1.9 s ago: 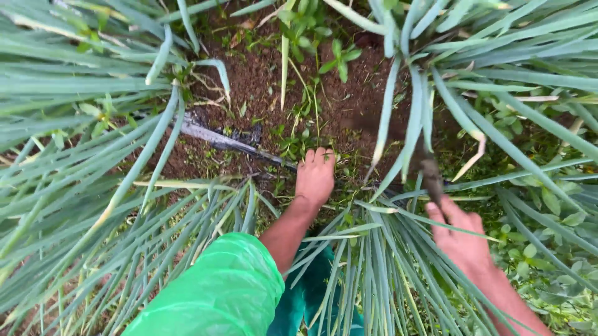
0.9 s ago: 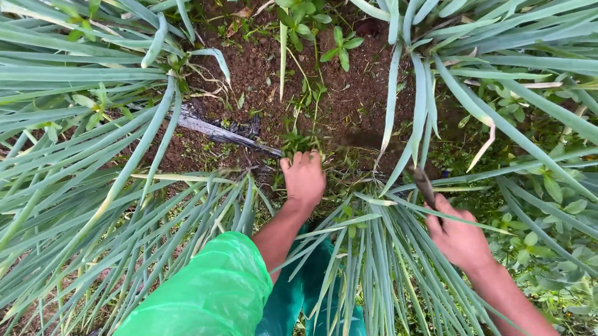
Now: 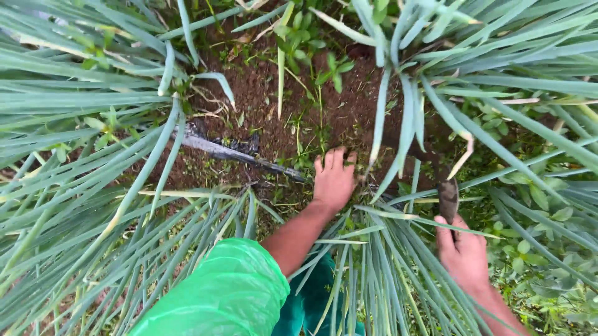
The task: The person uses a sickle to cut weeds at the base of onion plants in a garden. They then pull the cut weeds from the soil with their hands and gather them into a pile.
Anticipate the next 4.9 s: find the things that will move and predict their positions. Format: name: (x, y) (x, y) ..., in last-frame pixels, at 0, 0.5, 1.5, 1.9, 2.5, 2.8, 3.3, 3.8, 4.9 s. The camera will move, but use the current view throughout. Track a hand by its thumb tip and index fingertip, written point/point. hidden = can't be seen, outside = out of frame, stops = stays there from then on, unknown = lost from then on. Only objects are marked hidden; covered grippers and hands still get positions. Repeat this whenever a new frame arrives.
curved metal sickle: (448, 189) (437, 186) (420, 184) (434, 189) (425, 190) (442, 198) (442, 199) (426, 204) (424, 184)
bunch of green weeds: (336, 157) (331, 149) (302, 157) (302, 154) (320, 165) (314, 139) (343, 164) (332, 166) (317, 171)
left hand: (356, 181)/(352, 165) (335, 175)/(346, 173) (321, 180)/(319, 162) (334, 189)/(338, 161) (336, 206)/(360, 182) (308, 160)/(325, 145) (349, 192)/(373, 183) (332, 177)/(356, 187) (325, 192)/(340, 191)
right hand: (438, 221)/(438, 237) (434, 229)/(434, 245) (423, 221)/(423, 227) (431, 227)/(433, 237) (427, 231)/(426, 231) (442, 241)/(439, 247) (437, 239)/(435, 246) (430, 241)/(431, 245) (431, 227)/(434, 233)

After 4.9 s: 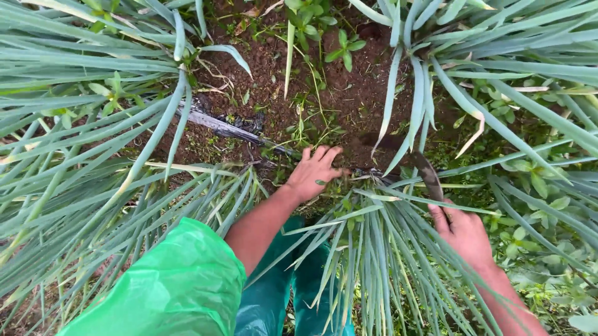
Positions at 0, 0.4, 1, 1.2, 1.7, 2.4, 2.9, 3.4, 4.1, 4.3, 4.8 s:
curved metal sickle: (425, 170) (415, 177) (409, 173) (416, 166) (407, 160) (418, 160) (423, 146) (422, 147) (400, 144) (407, 136) (391, 137)
bunch of green weeds: (320, 154) (316, 157) (314, 157) (298, 153) (298, 140) (305, 134) (310, 108) (309, 90) (300, 108) (291, 109) (294, 100)
left hand: (326, 175)/(342, 174) (318, 174)/(328, 167) (306, 171)/(317, 154) (300, 157)/(300, 142) (303, 164)/(315, 153) (314, 162)/(325, 134) (315, 124)/(330, 100) (309, 108)/(331, 94) (305, 125)/(311, 120) (293, 127)/(299, 123) (304, 119)/(311, 114)
right hand: (429, 212)/(431, 218) (426, 209)/(427, 201) (428, 203)/(430, 189) (424, 194)/(428, 188) (414, 193)/(416, 183) (421, 192)/(421, 183) (414, 175)/(414, 184) (415, 179)/(412, 191) (397, 171)/(396, 178) (399, 171)/(398, 182) (393, 172)/(394, 194)

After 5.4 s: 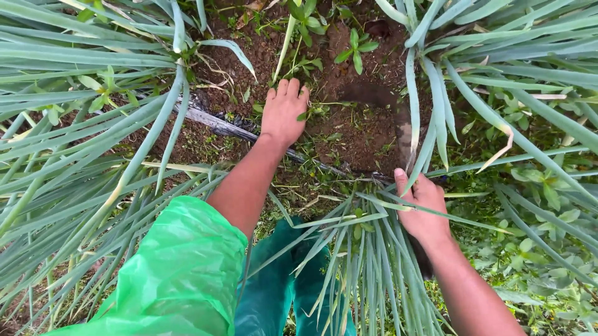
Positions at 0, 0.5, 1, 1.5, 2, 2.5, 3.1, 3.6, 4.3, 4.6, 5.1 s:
curved metal sickle: (406, 138) (414, 130) (401, 110) (396, 106) (388, 134) (398, 138) (408, 152) (451, 230) hidden hidden hidden
bunch of green weeds: (294, 90) (299, 96) (297, 97) (290, 108) (284, 109) (282, 107) (294, 117) (299, 142) hidden outside hidden
left hand: (293, 103)/(304, 93) (295, 115)/(302, 103) (297, 121)/(299, 106) (295, 135)/(293, 125) (287, 137)/(292, 121) (274, 132)/(271, 111) (300, 139)/(308, 126) (292, 161)/(296, 158) unknown
right hand: (404, 172)/(399, 194) (405, 170)/(401, 192) (390, 148)/(384, 167) (392, 147)/(383, 163) (391, 172)/(394, 190) (392, 177)/(388, 186) (399, 190)/(399, 209) (456, 298)/(461, 301) outside unknown

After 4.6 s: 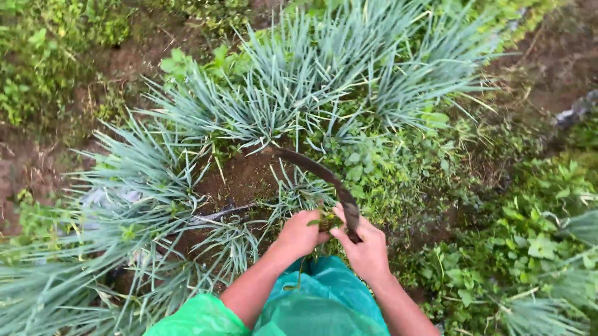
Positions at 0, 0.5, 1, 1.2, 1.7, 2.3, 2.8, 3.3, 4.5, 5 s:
curved metal sickle: (342, 191) (359, 208) (453, 235) (510, 241) (544, 248) (465, 254) (530, 267) (508, 287) (547, 301) (530, 287)
bunch of green weeds: (326, 221) (350, 243) (438, 281) (473, 297) (509, 304) (446, 285) (456, 289) outside (485, 321) (477, 317)
left hand: (325, 236)/(323, 231) (356, 262)/(349, 249) (452, 315)/(439, 275) (484, 326)/(471, 288) (525, 323)/(503, 295) (470, 288)/(420, 270) (467, 306)/(457, 282) outside/(508, 317) outside/(479, 313) outside/(476, 317)
right hand: (333, 229)/(336, 208) (354, 250)/(356, 245) (443, 277)/(442, 278) (482, 288)/(483, 284) (506, 294)/(507, 292) (471, 295)/(464, 294) (515, 308)/(510, 302) outside/(493, 317) outside outside/(509, 335)

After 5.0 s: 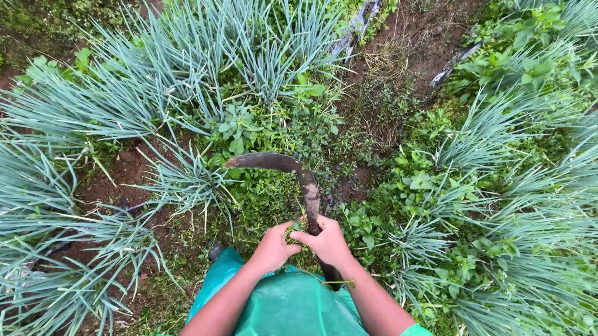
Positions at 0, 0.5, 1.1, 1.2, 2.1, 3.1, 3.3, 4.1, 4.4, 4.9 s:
curved metal sickle: (309, 185) (303, 193) (312, 230) (312, 238) (300, 244) (342, 247) (348, 250) (308, 238) (305, 236) (307, 244)
bunch of green weeds: (296, 230) (288, 227) (294, 205) (294, 207) (277, 220) (245, 204) (265, 210) (299, 210) (301, 208) (305, 217)
left hand: (299, 254)/(298, 232) (294, 237)/(292, 231) (301, 225)/(285, 203) (299, 225)/(284, 205) (281, 236)/(271, 218) (251, 220)/(247, 225) (264, 226)/(259, 216) (296, 226)/(294, 213) (295, 228)/(289, 211) (296, 238)/(299, 224)
right hand: (290, 235)/(299, 229) (315, 226)/(313, 222) (336, 254)/(331, 259) (335, 255)/(330, 264) (320, 260)/(326, 267) (354, 254)/(352, 269) (351, 256)/(348, 269) (318, 246)/(325, 269) (312, 252)/(322, 270) (318, 263)/(321, 277)

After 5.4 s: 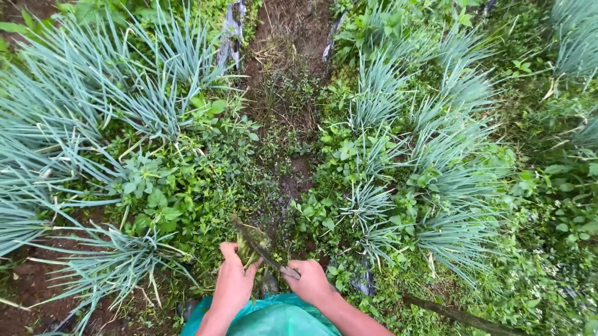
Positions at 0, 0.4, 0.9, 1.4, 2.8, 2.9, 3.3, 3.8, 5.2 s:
curved metal sickle: (268, 259) (271, 256) (248, 270) (238, 289) (218, 274) (219, 273) (223, 278) (237, 274) (230, 275)
bunch of green weeds: (249, 245) (248, 250) (217, 273) (197, 295) (171, 285) (166, 286) (176, 279) (184, 276) (198, 273)
left hand: (254, 264)/(241, 252) (253, 255)/(240, 253) (217, 269)/(212, 272) (189, 287)/(193, 292) (164, 285)/(175, 290) (160, 285)/(171, 293) (163, 287)/(177, 287) (174, 281)/(184, 282) (184, 284)/(191, 293)
right hand: (284, 272)/(289, 283) (284, 270)/(289, 281) (269, 286)/(274, 286) (269, 288)/(267, 290) (240, 288)/(255, 296) (239, 287)/(255, 293) (243, 289)/(251, 294) (247, 283)/(269, 285) (242, 284)/(264, 292)

